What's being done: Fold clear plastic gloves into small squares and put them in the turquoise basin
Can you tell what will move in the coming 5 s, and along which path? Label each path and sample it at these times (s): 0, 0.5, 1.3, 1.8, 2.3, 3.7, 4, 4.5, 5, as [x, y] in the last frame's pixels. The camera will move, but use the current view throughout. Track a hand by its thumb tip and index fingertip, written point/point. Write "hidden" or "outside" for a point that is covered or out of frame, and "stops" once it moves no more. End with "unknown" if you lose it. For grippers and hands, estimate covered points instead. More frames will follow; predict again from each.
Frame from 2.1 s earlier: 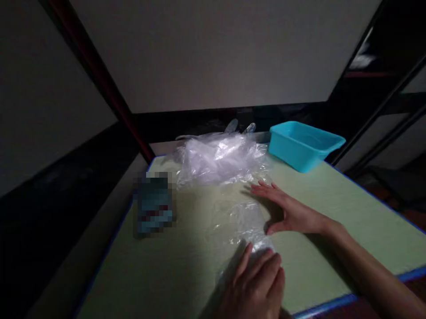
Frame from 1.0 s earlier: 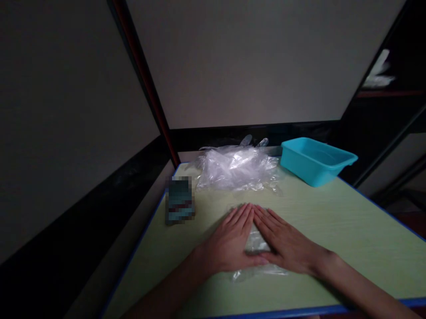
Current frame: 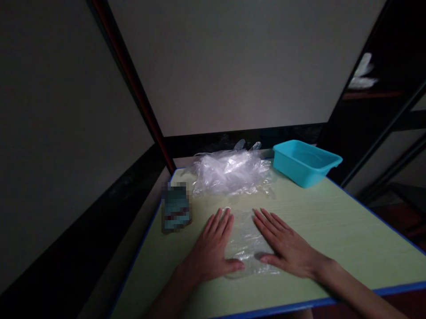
clear plastic glove: [248, 243] [246, 242] [245, 239] [245, 239] [245, 241] [238, 230] [236, 234] [238, 224] [238, 221]
left hand: [242, 270]/[235, 218] [220, 250]/[224, 220] [220, 249]/[226, 221] [220, 250]/[232, 229] [218, 249]/[228, 229] [213, 231]/[211, 213] [213, 231]/[211, 214] stops
right hand: [261, 262]/[253, 219] [286, 277]/[277, 278] [280, 272]/[271, 277] [288, 285]/[267, 265] [274, 247]/[259, 242] [263, 226]/[258, 226] [253, 222]/[246, 215] [259, 219]/[253, 211] [260, 217]/[257, 208]

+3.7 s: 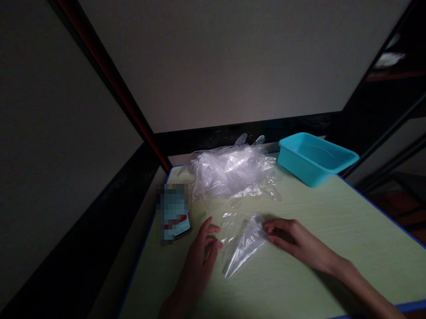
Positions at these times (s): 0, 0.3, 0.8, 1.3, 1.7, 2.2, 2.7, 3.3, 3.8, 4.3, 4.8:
clear plastic glove: [243, 241] [241, 244] [242, 232] [242, 229] [241, 230] [241, 228] [242, 228] [243, 229] [248, 227] [248, 226] [245, 226]
left hand: [216, 241]/[212, 220] [216, 241]/[213, 221] [216, 241]/[214, 222] [216, 240]/[216, 223] [215, 240]/[215, 224] [216, 240]/[215, 224] [215, 239]/[214, 225] [216, 238]/[214, 224] [242, 239]/[243, 217] [279, 256]/[257, 217] [249, 244]/[235, 215]
right hand: [270, 238]/[265, 236] [259, 231]/[251, 222] [266, 228]/[258, 217] [267, 225]/[263, 214] [266, 237]/[258, 224] [267, 227]/[262, 209] [269, 229]/[263, 209] [255, 243]/[255, 211] [258, 238]/[254, 212] stops

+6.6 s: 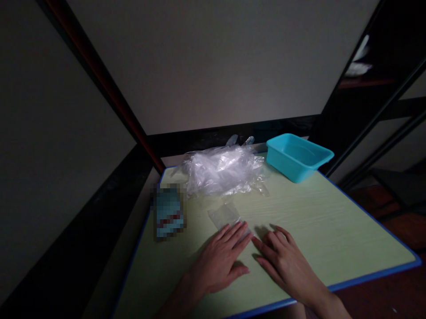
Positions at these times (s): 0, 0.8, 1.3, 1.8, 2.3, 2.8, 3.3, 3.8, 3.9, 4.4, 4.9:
right hand: [258, 258]/[251, 239] [257, 256]/[252, 236] [255, 268]/[248, 245] [247, 263]/[242, 263] [246, 258]/[239, 253] [243, 231]/[242, 232] [240, 217]/[239, 209] [236, 211]/[235, 203] [238, 210]/[236, 204] [227, 239]/[224, 210] [228, 237]/[224, 209]

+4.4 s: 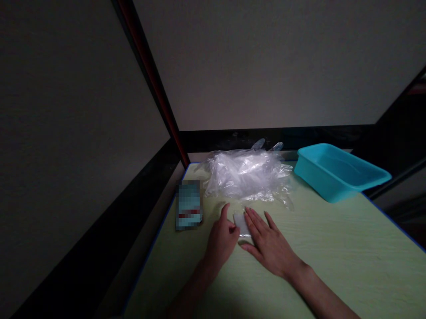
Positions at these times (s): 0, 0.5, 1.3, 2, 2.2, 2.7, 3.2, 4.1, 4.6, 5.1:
left hand: [236, 228]/[230, 205] [236, 230]/[237, 213] [252, 255]/[250, 222] [252, 254]/[249, 222] [252, 255]/[249, 222] [251, 255]/[249, 223] [249, 258]/[253, 227] [247, 259]/[253, 233] [242, 255]/[243, 217] [234, 240]/[231, 208]

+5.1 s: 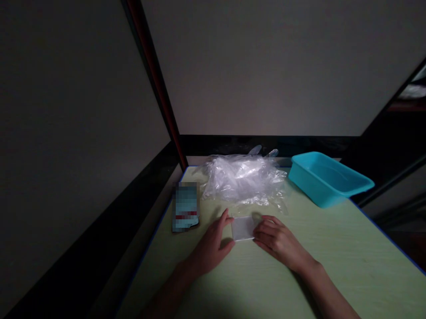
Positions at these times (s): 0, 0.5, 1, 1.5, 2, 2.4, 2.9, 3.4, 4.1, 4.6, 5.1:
clear plastic glove: [244, 229] [244, 227] [243, 234] [245, 231] [248, 233] [241, 224] [240, 220] [263, 213] [317, 211] [343, 221] [362, 203]
turquoise plastic basin: [328, 179] [328, 179] [328, 179] [328, 179] [328, 179] [328, 179] [328, 179] [328, 179] [328, 179] [332, 181] [337, 223]
left hand: [230, 242]/[228, 211] [230, 243]/[231, 213] [231, 233]/[233, 236] [236, 233]/[229, 238] [243, 242]/[242, 244] [239, 229]/[241, 231] [239, 226]/[240, 229] [242, 214]/[242, 227] [316, 175]/[306, 180] [316, 175]/[308, 178] [299, 199]/[300, 198]
right hand: [255, 239]/[253, 243] [253, 234]/[248, 237] [250, 228]/[248, 232] [257, 222]/[258, 212] [254, 225]/[256, 208] [254, 231]/[253, 204] [246, 235]/[242, 220] [267, 222]/[264, 213] [325, 217]/[321, 209] [353, 223]/[347, 219] [378, 205]/[376, 174]

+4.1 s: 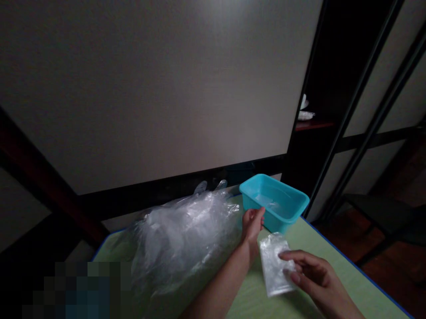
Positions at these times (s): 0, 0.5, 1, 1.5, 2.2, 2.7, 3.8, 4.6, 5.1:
clear plastic glove: [277, 265] [304, 273] [311, 265] [294, 269] [307, 283] [275, 288] [265, 274] [250, 271] [266, 263]
turquoise plastic basin: [274, 202] [281, 211] [299, 293] [290, 287] [299, 301] outside [284, 303] [271, 271] [271, 272]
left hand: [266, 207]/[260, 213] [265, 208]/[260, 213] [250, 269]/[252, 261] [251, 272]/[252, 270] [257, 282]/[257, 281] [250, 285]/[248, 280] [246, 274]/[240, 275] [236, 261]/[226, 265] [240, 263]/[229, 271]
right hand: [287, 272]/[280, 259] [314, 274]/[307, 267] [326, 267]/[310, 217] [293, 253]/[287, 262] [309, 267]/[293, 244] [294, 291]/[263, 268] [280, 288]/[257, 245] [253, 274]/[248, 242] [268, 244]/[260, 223]

